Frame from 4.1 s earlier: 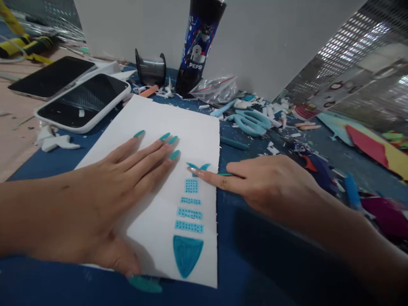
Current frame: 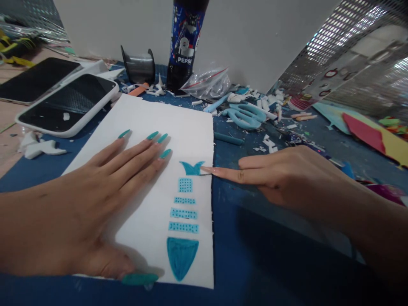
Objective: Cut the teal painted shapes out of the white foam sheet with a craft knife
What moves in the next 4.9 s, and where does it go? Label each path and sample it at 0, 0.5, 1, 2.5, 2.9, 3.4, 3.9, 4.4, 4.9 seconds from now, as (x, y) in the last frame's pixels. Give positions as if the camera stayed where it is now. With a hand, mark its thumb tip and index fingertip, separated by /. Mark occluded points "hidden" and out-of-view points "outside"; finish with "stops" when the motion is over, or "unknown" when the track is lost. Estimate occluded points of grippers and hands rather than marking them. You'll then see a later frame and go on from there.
white foam sheet with teal painted shapes: (158, 176) (158, 176) (158, 176) (180, 146) stops
green craft knife: hidden hidden (232, 167) (235, 220) (230, 218) (230, 220) hidden hidden hidden

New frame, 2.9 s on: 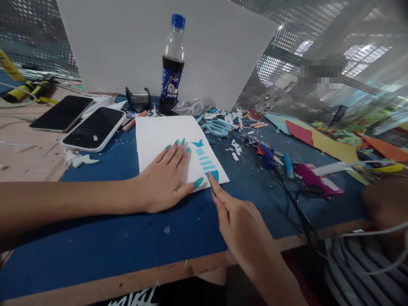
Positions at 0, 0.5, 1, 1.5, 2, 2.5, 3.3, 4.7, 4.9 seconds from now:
white foam sheet with teal painted shapes: (176, 149) (176, 149) (176, 149) (176, 149) (176, 149) (176, 149) (176, 149) (186, 147) (186, 146)
green craft knife: (214, 191) (214, 192) hidden hidden hidden hidden (241, 202) (250, 172) (250, 171)
left hand: (196, 183)/(189, 153) (189, 179)/(189, 154) (189, 179)/(189, 154) (189, 180)/(195, 159) (189, 180)/(194, 159) unknown
right hand: (224, 205)/(210, 174) (224, 205)/(209, 175) (225, 207)/(210, 176) (224, 216)/(210, 176) (224, 205)/(208, 174) (224, 215)/(209, 175) (248, 218)/(238, 185) (240, 159)/(230, 160) (243, 154)/(233, 164)

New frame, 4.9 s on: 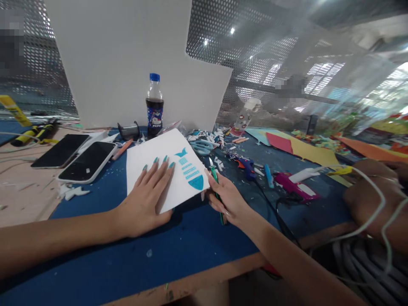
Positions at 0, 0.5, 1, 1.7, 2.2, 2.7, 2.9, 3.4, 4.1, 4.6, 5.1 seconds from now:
green craft knife: (217, 186) (212, 190) (213, 177) (219, 176) (222, 179) (225, 188) (227, 177) (221, 184) (229, 183) (228, 194) (261, 219)
foam piece with teal fish head: (197, 183) (197, 184) (200, 183) (207, 190) (204, 189) (208, 188) (205, 181) (203, 185) (214, 182) (217, 181) (237, 195)
left hand: (168, 206)/(173, 168) (170, 207)/(174, 169) (170, 206)/(174, 166) (170, 210)/(178, 169) (170, 211)/(178, 170) (173, 213)/(182, 172) (174, 211)/(179, 170) (172, 210)/(177, 171) unknown
right hand: (207, 173)/(205, 181) (199, 172)/(200, 186) (202, 173)/(202, 182) (209, 179)/(208, 188) (205, 186)/(209, 188) (208, 189)/(212, 193) (211, 176)/(217, 178) (199, 165)/(205, 180) (197, 183)/(214, 177) (200, 185)/(221, 182) (222, 200)/(242, 190)

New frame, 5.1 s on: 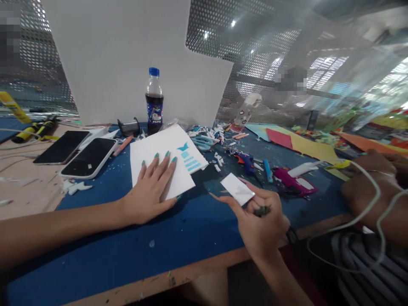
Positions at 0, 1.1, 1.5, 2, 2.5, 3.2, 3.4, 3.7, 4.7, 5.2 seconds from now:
white foam sheet with teal painted shapes: (166, 162) (160, 174) stops
green craft knife: (260, 211) (169, 154) (166, 164) (169, 165) (170, 165) (173, 166) (173, 166) (173, 164) (173, 157) (179, 154)
foam piece with teal fish head: (237, 189) (157, 155) (157, 164) (157, 163) (157, 165) (161, 165) (160, 164) (159, 163) (163, 164) (165, 155)
left hand: (177, 196)/(177, 161) (148, 161)/(148, 170) (155, 169)/(153, 175) (151, 157)/(144, 166) (153, 154)/(148, 164) (156, 164)/(149, 170) (153, 164)/(148, 169) (153, 156)/(150, 164) (160, 159)/(152, 169) (137, 134)/(142, 139)
right hand: (222, 193)/(242, 184) (148, 170)/(155, 150) (148, 181)/(156, 163) (151, 174)/(157, 158) (158, 165)/(158, 159) (152, 169)/(163, 162) (151, 170)/(162, 161) (153, 167)/(163, 159) (156, 177)/(171, 159) (156, 165)/(168, 150)

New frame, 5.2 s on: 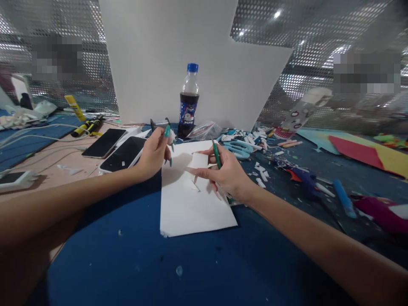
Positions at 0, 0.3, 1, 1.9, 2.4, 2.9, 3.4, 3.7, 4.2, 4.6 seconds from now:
green craft knife: (219, 163) (219, 168) (221, 179) (223, 182) (218, 188) (246, 156) (245, 151) (224, 161) (211, 161) (217, 163)
foam piece with teal fish head: (200, 163) (200, 161) (194, 159) (192, 181) (194, 195) (190, 193) (188, 193) (187, 190) (186, 186) (185, 182)
left hand: (170, 136)/(173, 141) (167, 136)/(173, 130) (186, 163)/(193, 142) (195, 196)/(186, 169) (202, 208)/(192, 180) (198, 205)/(196, 182) (199, 203)/(190, 182) (197, 198)/(193, 175) (195, 192)/(188, 177) (193, 186)/(186, 174)
right hand: (189, 174)/(203, 157) (194, 159)/(200, 156) (198, 151)/(206, 165) (216, 168)/(210, 164) (200, 192)/(203, 192) (236, 155)/(236, 145) (230, 156)/(230, 153) (215, 169)/(210, 163) (212, 175)/(212, 185) (214, 175)/(215, 184)

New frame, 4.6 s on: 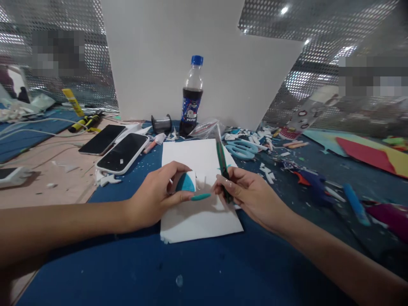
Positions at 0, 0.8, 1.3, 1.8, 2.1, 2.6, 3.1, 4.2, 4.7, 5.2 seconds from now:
green craft knife: (222, 163) (216, 190) (213, 196) (212, 197) stops
foam piece with teal fish head: (186, 184) (188, 185) (191, 190) (191, 191) (191, 191) (190, 191) (190, 191) (193, 198) (191, 193) (191, 192)
left hand: (195, 188)/(188, 174) (195, 199)/(195, 172) (196, 212)/(200, 178) (199, 211)/(200, 179) (197, 211)/(200, 180) (197, 209)/(199, 180) (195, 210)/(198, 182) (198, 212)/(202, 194) (195, 204)/(200, 181) (193, 200)/(203, 179)
right hand: (219, 177)/(219, 187) (218, 190)/(223, 199) (221, 196)/(216, 200) (221, 195)/(215, 201) (220, 198)/(215, 202) (221, 198)/(217, 202) (223, 198)/(217, 201) (219, 194)/(217, 204) stops

